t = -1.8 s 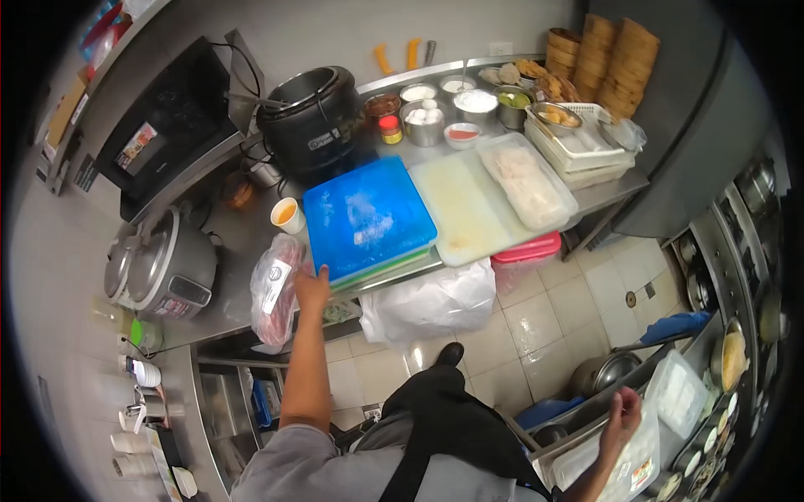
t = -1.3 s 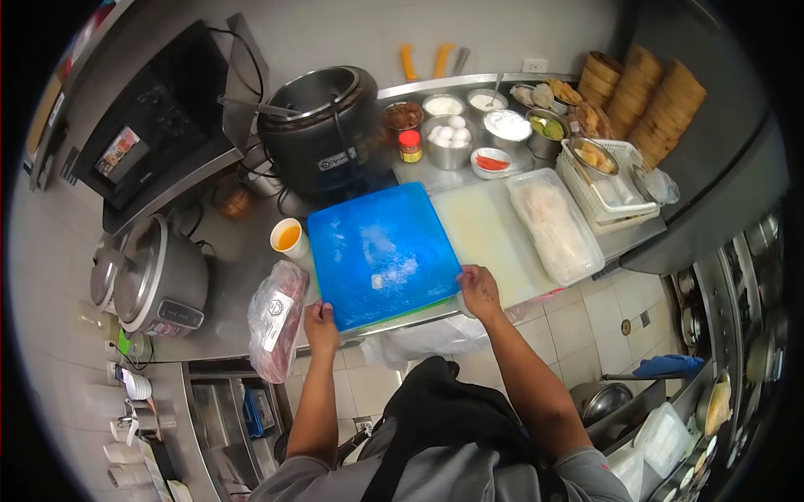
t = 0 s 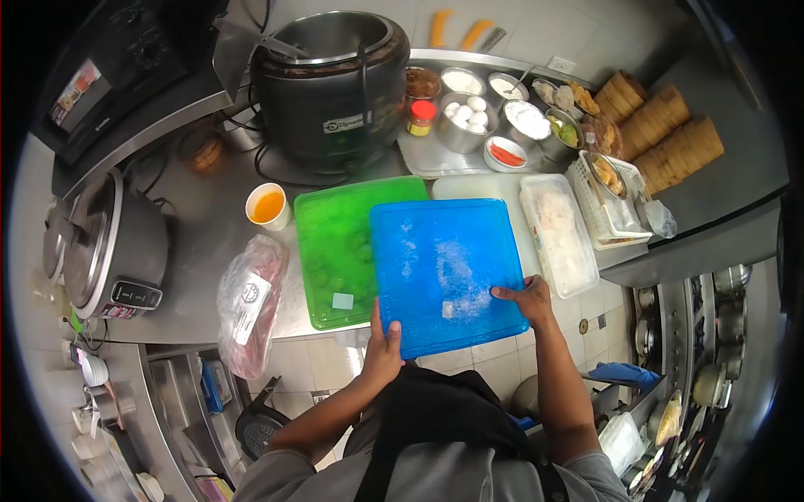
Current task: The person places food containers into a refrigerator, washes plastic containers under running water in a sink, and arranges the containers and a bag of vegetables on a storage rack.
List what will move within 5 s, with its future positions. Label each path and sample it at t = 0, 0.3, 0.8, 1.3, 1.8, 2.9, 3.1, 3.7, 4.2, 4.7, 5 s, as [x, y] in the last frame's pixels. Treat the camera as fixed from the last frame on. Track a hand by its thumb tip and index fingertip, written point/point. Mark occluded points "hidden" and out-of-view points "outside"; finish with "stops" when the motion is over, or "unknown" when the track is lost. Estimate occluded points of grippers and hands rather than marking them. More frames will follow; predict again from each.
blue plastic lid: [448, 274] [452, 273] [471, 262] [482, 261] [604, 307] [593, 405] [563, 367] [548, 267] [550, 259] stops
clear container of the blue-lidded box: hidden hidden [469, 299] [462, 335] [482, 286] [606, 387] [579, 368] [555, 251] [555, 244] stops
green plastic lid: [342, 251] [342, 251] [342, 251] [342, 251] [342, 251] [342, 251] [342, 251] [342, 251] [342, 251] [373, 259] [377, 280]
clear container of the green-lidded box: [343, 261] [343, 261] [343, 261] [343, 261] [343, 261] [343, 261] [343, 261] [343, 261] [343, 261] [371, 254] [380, 274]
left hand: [397, 319]/[378, 298] [398, 319]/[376, 296] [372, 298]/[384, 280] [405, 295]/[390, 278] [393, 333]/[381, 292] [548, 377]/[547, 340] [520, 357]/[524, 332] [508, 220]/[480, 203] [466, 246]/[458, 228] [329, 316]/[313, 310] [338, 335]/[315, 328]
right hand: [495, 287]/[525, 283] [499, 285]/[520, 284] [542, 271]/[528, 283] [555, 281]/[540, 292] [661, 369]/[645, 364] [617, 443]/[609, 435] [597, 408]/[589, 398] [578, 312]/[567, 299] [532, 326]/[530, 323] [436, 289]/[443, 285] [437, 290]/[449, 265]

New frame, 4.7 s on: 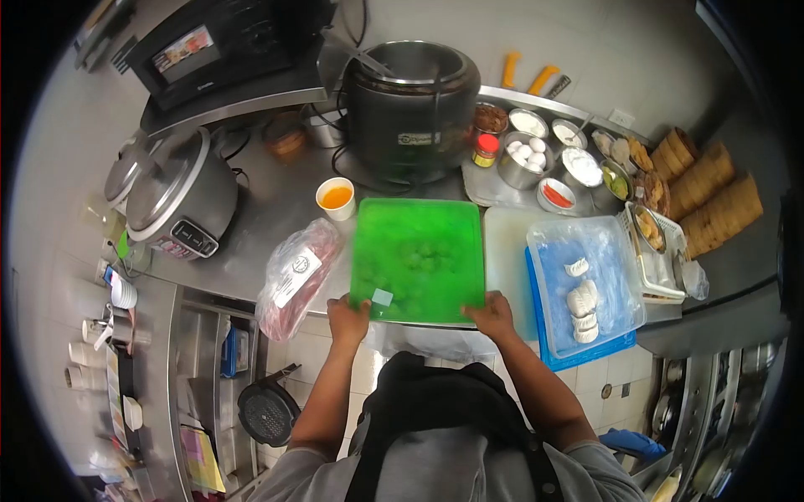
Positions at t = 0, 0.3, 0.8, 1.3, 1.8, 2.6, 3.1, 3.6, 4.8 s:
green plastic lid: [418, 260] [417, 279] [412, 281] [413, 281] [408, 285] [407, 292] [381, 278] [474, 276] [441, 304]
clear container of the green-lidded box: [418, 267] [420, 287] [423, 286] [419, 286] [415, 289] [410, 298] [372, 266] [418, 286] [415, 289]
left hand: [366, 301]/[353, 293] [368, 321]/[350, 309] [363, 316]/[348, 304] [372, 321]/[353, 304] [372, 328]/[351, 308] [368, 331]/[347, 309] [345, 323]/[354, 321] [358, 333]/[369, 304] [347, 330]/[354, 317]
right hand: [468, 302]/[475, 300] [469, 302]/[484, 282] [451, 249]/[461, 217] [400, 247]/[398, 210] [385, 248]/[378, 212] [366, 247]/[360, 216] [338, 237]/[335, 222] [587, 223]/[602, 172] [473, 347]/[471, 338]

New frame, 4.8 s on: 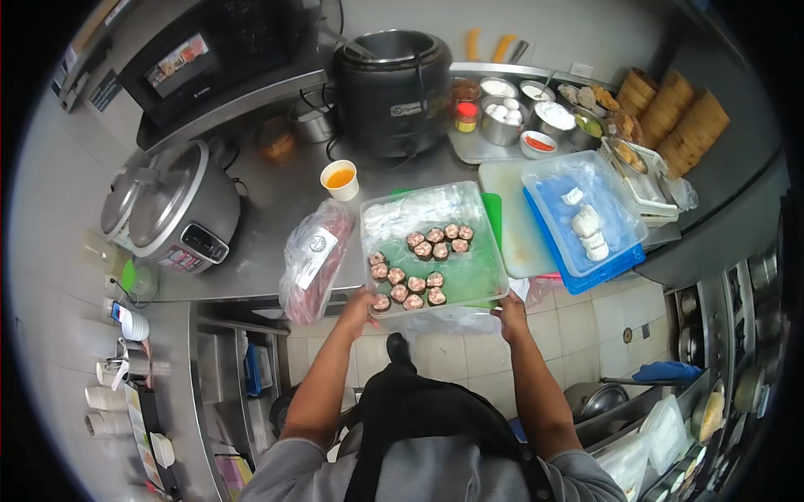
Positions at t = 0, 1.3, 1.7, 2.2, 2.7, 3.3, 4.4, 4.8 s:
green plastic lid: [459, 257] [437, 226] stops
clear container of the green-lidded box: [431, 248] [418, 235] stops
seaweed-wrapped siomai: [465, 232] [465, 232] [465, 232] [465, 232] hidden hidden [477, 245] [447, 271]
left hand: [376, 295]/[379, 285] [357, 262]/[353, 249] [354, 261]/[350, 249] [356, 258]/[351, 247] [409, 245]/[423, 214] [414, 246]/[409, 226] [474, 282]/[463, 275] [407, 239]/[408, 233]
right hand: [499, 287]/[494, 281] [369, 253]/[375, 233] [365, 256]/[368, 248] [380, 268]/[380, 245] [446, 233]/[432, 209] [441, 241]/[443, 217] [473, 237]/[473, 221] [446, 269]/[444, 260]

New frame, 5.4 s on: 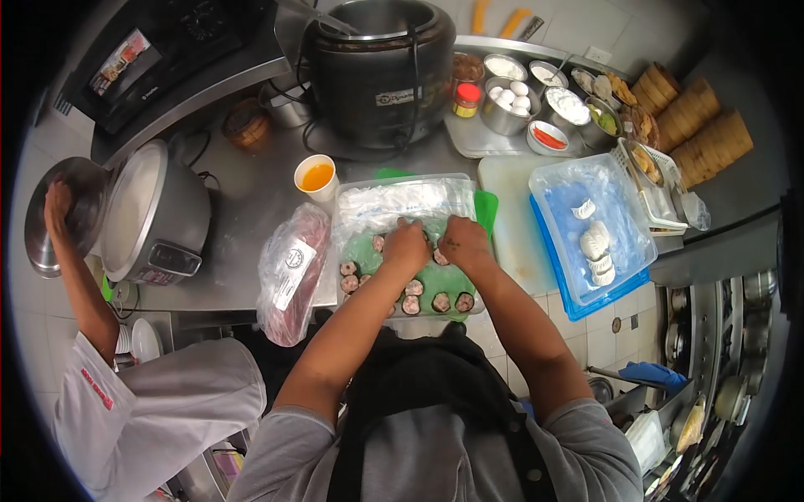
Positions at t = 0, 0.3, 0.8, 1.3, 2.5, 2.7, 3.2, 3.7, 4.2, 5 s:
clear plastic sheet: [404, 201] [404, 201] [404, 201] [404, 201] [404, 201] [404, 201] [404, 201] [402, 207] [406, 264] [448, 279]
seaweed-wrapped siomai: [441, 256] [460, 264] [463, 283] [463, 283] [463, 283] [463, 283] [463, 283] [463, 283] [463, 283] hidden
seaweed-wrapped siomai: [413, 245] [411, 239] [442, 284] [439, 285] [439, 285] [439, 285] [439, 285] [439, 285] [439, 285] hidden
seaweed-wrapped siomai: [442, 239] [442, 239] [443, 248] [445, 240] [425, 273] [425, 273] [425, 273] [425, 273] hidden hidden
left hand: [428, 241]/[418, 226] [416, 237]/[406, 222] [437, 267]/[433, 255] [420, 244]/[416, 232] [373, 258]/[371, 237] [365, 267]/[366, 248] [378, 260]/[377, 247] [333, 219]/[332, 206] [329, 281]/[328, 277] [437, 232]/[439, 219]
right hand: [443, 239]/[454, 231] [464, 261]/[465, 247] [450, 247]/[454, 237] [445, 239]/[451, 235] [420, 256]/[423, 243] [428, 246]/[432, 233] [439, 236]/[441, 223] [472, 190]/[471, 186] [491, 274]/[491, 270] [590, 252]/[613, 218]

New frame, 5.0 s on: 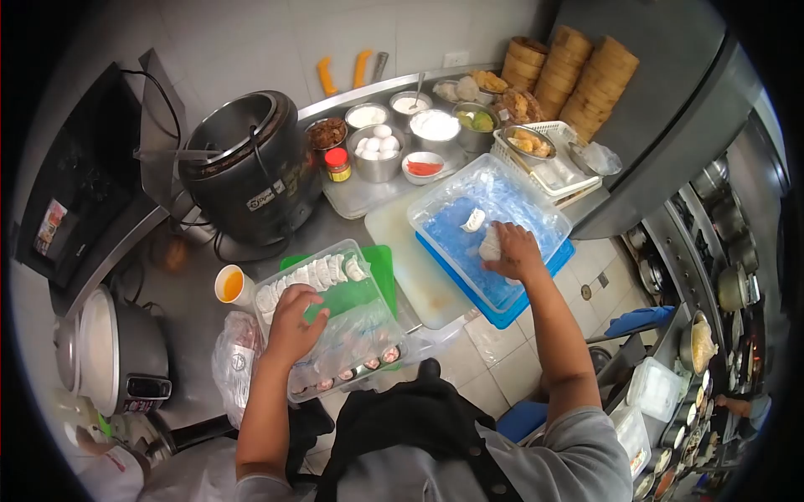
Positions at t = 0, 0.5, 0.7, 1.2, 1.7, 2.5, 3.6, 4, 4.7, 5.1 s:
clear plastic sheet: [345, 345] [338, 355] [333, 366] [330, 366] [328, 361] [335, 356] stops
large bunch of white dumplings: [492, 245] [425, 241] [304, 321] [281, 334] stops
small bunch of white dumplings: [516, 268] [516, 268] [516, 268] [516, 268] [516, 268] [508, 264] [308, 320] stops
single white dumpling: [472, 221] [472, 221] [472, 221] [472, 221] [472, 221] [472, 221] [472, 221] [472, 215] [315, 317] [315, 317]
left hand: [322, 310]/[318, 299] [329, 359]/[315, 342] [330, 368]/[318, 349] [304, 371]/[294, 356] [274, 354]/[264, 345] [272, 354]/[267, 345] [258, 361]/[253, 355] [261, 361]/[255, 354] [280, 390]/[272, 376] [278, 397]/[275, 380]
right hand: [489, 260]/[499, 217] [410, 257]/[413, 226] [289, 330]/[310, 305] [275, 329]/[288, 310] [283, 336]/[288, 316] [509, 272]/[500, 248] [393, 243]/[411, 229] [467, 214]/[489, 195] [378, 362]/[386, 309] [391, 370]/[382, 357]

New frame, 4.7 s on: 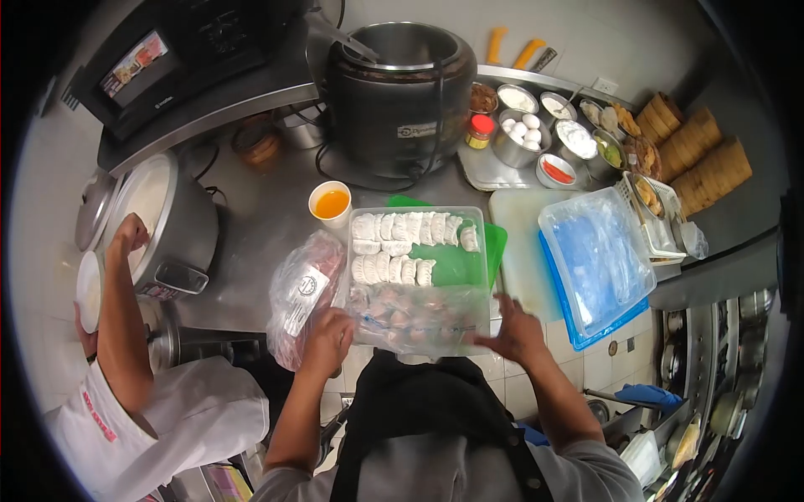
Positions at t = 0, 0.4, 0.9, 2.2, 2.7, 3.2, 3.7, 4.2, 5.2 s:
green plastic lid: [442, 265] [442, 265] [442, 265] [449, 274] [527, 318] [542, 320] [425, 285] stops
clear container of the green-lidded box: [418, 277] [418, 277] [418, 277] [417, 271] [422, 286] [401, 281] [423, 293] stops
clear plastic sheet: [417, 318] [415, 318] [413, 287] [404, 250] [404, 250] [404, 250] hidden hidden hidden
left hand: [351, 332]/[350, 315] [348, 340]/[354, 321] [352, 316]/[352, 302] [351, 306]/[348, 303] [346, 323]/[348, 309] [351, 313]/[343, 302] [355, 307]/[351, 288] [364, 315]/[358, 307] [368, 334]/[376, 326]
right hand: [474, 341]/[501, 292] [482, 352]/[479, 337] [482, 262]/[484, 261] [467, 341]/[466, 323] [571, 375]/[565, 360] [622, 397]/[619, 378] [499, 334]/[503, 325] [499, 338]/[488, 339] [500, 332]/[485, 328]

